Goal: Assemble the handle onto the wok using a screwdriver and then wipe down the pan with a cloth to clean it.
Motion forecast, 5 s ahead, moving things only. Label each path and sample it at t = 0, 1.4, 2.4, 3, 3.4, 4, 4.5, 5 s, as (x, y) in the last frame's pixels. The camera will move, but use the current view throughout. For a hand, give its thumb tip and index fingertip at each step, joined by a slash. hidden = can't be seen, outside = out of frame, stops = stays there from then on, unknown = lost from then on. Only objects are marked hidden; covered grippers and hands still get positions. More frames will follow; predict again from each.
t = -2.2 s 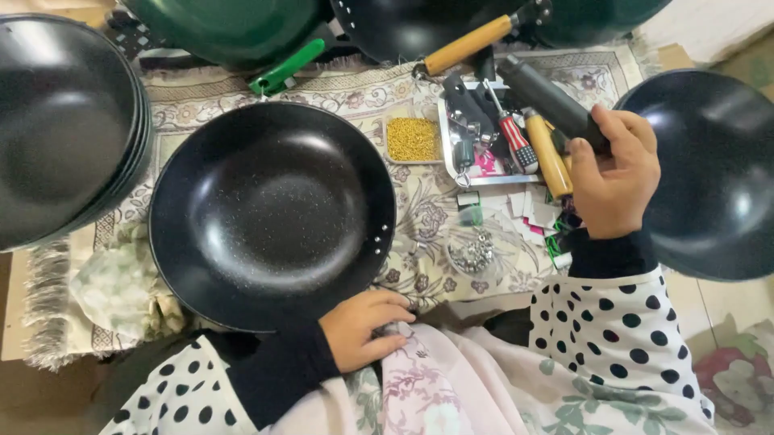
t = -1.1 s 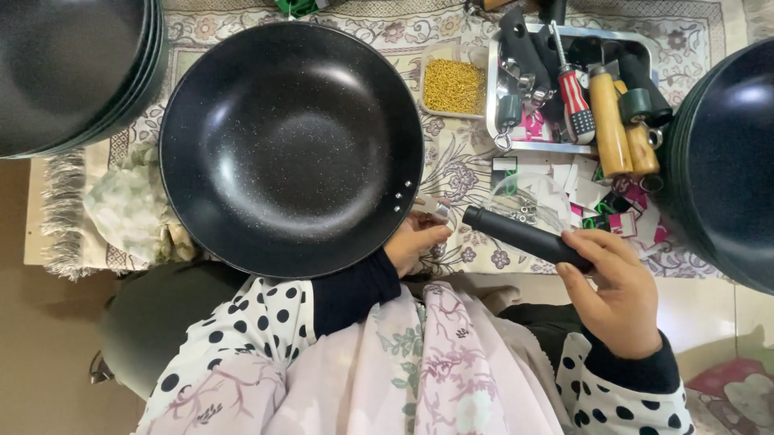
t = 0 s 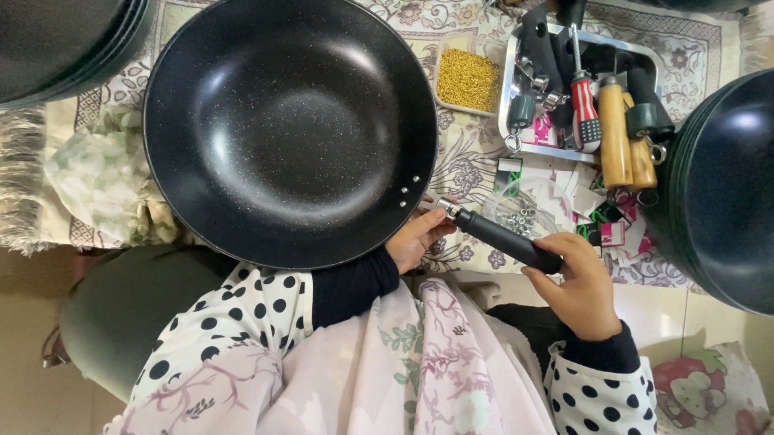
black speckled wok: (290, 130) (236, 143) (238, 142) (238, 145) (239, 146) (245, 144) (245, 122) (256, 119)
black tubular handle grip: (508, 242) (528, 244) (492, 239) (481, 237) (479, 236) (469, 230) stops
left hand: (443, 208)/(440, 195) (442, 217)/(450, 192) (415, 195)/(436, 181) (417, 200)/(435, 182) (425, 207)/(426, 182) (445, 231)/(441, 228) (470, 232)/(472, 218) (463, 236)/(467, 209)
right hand: (527, 266)/(539, 237) (529, 244)/(541, 225) (517, 258)/(512, 232) (503, 258)/(498, 230) (503, 257)/(498, 229) (487, 250)/(487, 220) (482, 240)/(486, 214) (635, 157)/(644, 141)

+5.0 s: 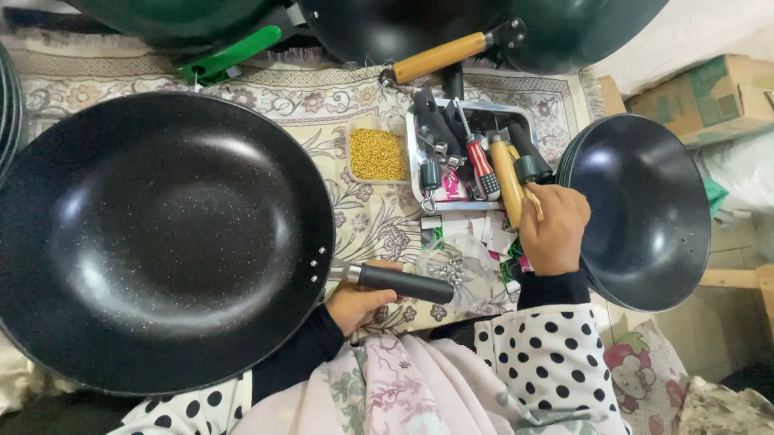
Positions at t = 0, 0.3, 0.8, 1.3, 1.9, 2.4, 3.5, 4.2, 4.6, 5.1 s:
black speckled wok: (163, 242) (164, 243) (172, 230) (169, 234) (165, 235) (173, 239) (177, 244) stops
black tubular handle grip: (406, 284) (409, 287) (409, 284) (408, 280) (408, 282) (407, 283) (402, 304) (403, 310) stops
dark green end cap with ring bolt: (530, 168) (515, 166) (489, 161) (490, 171) (484, 174) (517, 185) (507, 218) (407, 242) (387, 250) (432, 253)
left hand: (400, 295)/(400, 266) (395, 299)/(403, 274) (397, 295)/(403, 270) (401, 290)/(404, 261) (396, 293)/(403, 266) (396, 290)/(399, 262) (390, 311)/(392, 284) (401, 304)/(393, 282) (397, 303)/(389, 283) (399, 305)/(390, 291)
right hand: (526, 199)/(529, 186) (522, 169)/(528, 159) (488, 169)/(495, 144) (535, 158)/(539, 153) (489, 189)/(488, 159) (520, 199)/(523, 188) (489, 220)/(527, 204) (400, 258)/(406, 232) (401, 256)/(397, 244) (387, 242)/(377, 235)

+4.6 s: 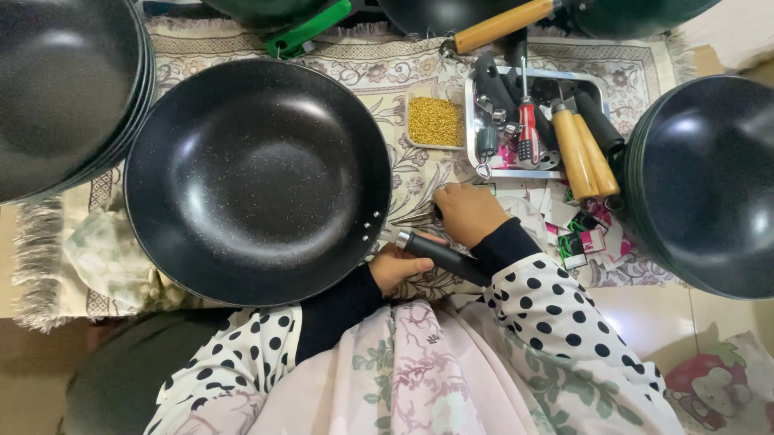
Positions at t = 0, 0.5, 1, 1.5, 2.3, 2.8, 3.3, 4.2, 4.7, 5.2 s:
dark green end cap with ring bolt: (438, 210) (482, 210) (542, 211) (599, 320) (512, 284) (507, 279) (504, 277) (513, 285) (506, 287) (506, 285)
left hand: (443, 252)/(437, 236) (445, 253)/(437, 242) (434, 258)/(441, 239) (436, 258)/(444, 240) (438, 257)/(441, 233) (435, 256)/(437, 230) (447, 254)/(446, 237) (497, 295)/(499, 267) (498, 295)/(500, 268) (492, 293)/(493, 270)
right hand: (451, 216)/(448, 205) (438, 200)/(429, 193) (533, 221)/(539, 192) (585, 331)/(589, 298) (499, 294)/(509, 265) (496, 288)/(504, 259) (492, 286)/(501, 258) (506, 289)/(525, 240) (556, 231)/(560, 205) (531, 321)/(546, 300)

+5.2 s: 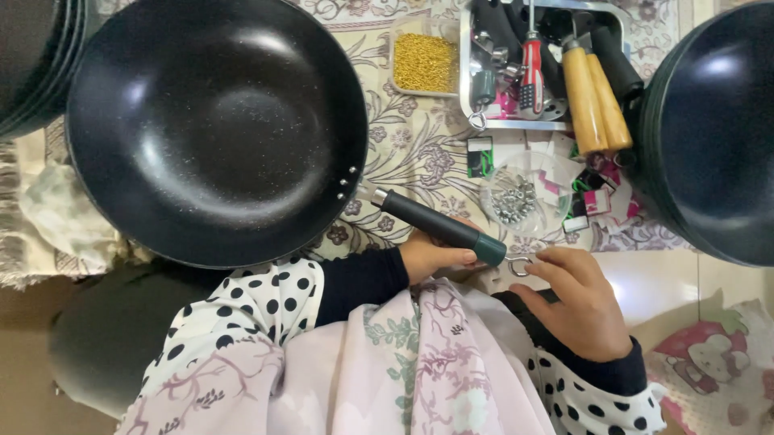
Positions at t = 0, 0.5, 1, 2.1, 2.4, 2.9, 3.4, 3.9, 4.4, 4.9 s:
right hand: (514, 288)/(530, 267) (515, 273)/(511, 259) (510, 279)/(519, 255) (510, 259)/(506, 271) (498, 275)/(516, 250) (513, 244)/(501, 258) (516, 250)/(508, 261) (508, 257)/(504, 256) (505, 269)/(507, 263) (496, 279)/(507, 261)

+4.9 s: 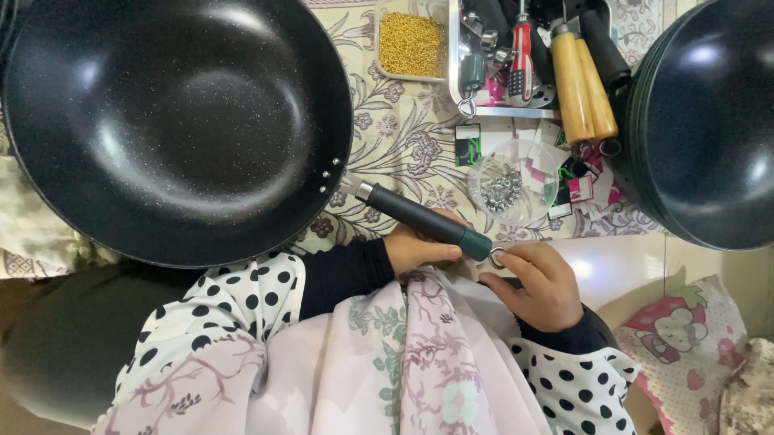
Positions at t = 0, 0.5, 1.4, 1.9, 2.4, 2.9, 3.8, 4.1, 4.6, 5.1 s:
black speckled wok: (178, 120) (179, 122) (181, 117) (195, 155) (190, 174) (188, 181) (184, 178) (181, 175) (180, 179) (177, 180)
black tubular handle grip: (417, 216) (416, 217) (414, 211) (438, 158) (440, 132) (442, 127) stops
dark green end cap with ring bolt: (476, 245) (474, 246) (475, 237) (503, 159) (497, 124) (491, 119) (488, 119) (493, 114) (488, 116) (486, 123)
left hand: (463, 250)/(467, 218) (465, 252)/(467, 219) (322, 259)/(326, 194) (359, 246)/(365, 180) (461, 163)/(486, 104) (490, 141)/(496, 93) (485, 134)/(485, 101) stops
right hand: (485, 269)/(497, 251) (463, 263)/(482, 226) (468, 248)/(467, 213) (499, 172)/(503, 139) (496, 131)/(516, 98) (499, 128)/(503, 100) (523, 109)/(520, 89) (513, 127)/(522, 101) (509, 122)/(515, 86) (509, 100)/(501, 99)

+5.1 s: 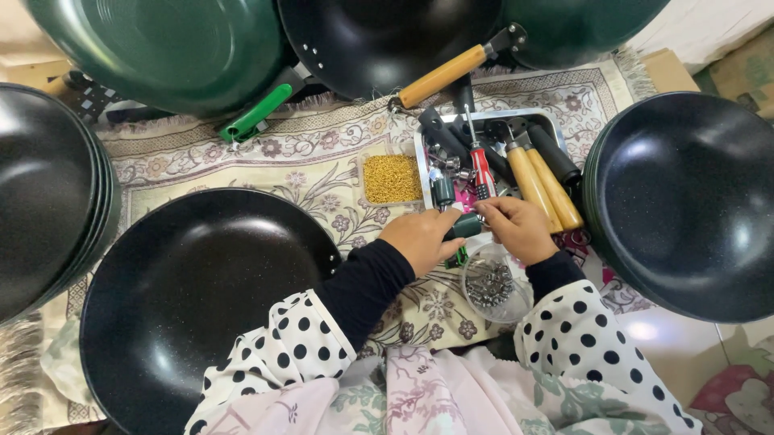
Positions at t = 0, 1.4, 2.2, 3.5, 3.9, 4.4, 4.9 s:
right hand: (483, 204)/(477, 204) (483, 228)/(479, 207) (486, 232)/(481, 212) (485, 218)/(478, 206) (485, 227)/(479, 209) (484, 232)/(481, 214) (487, 221)/(476, 211)

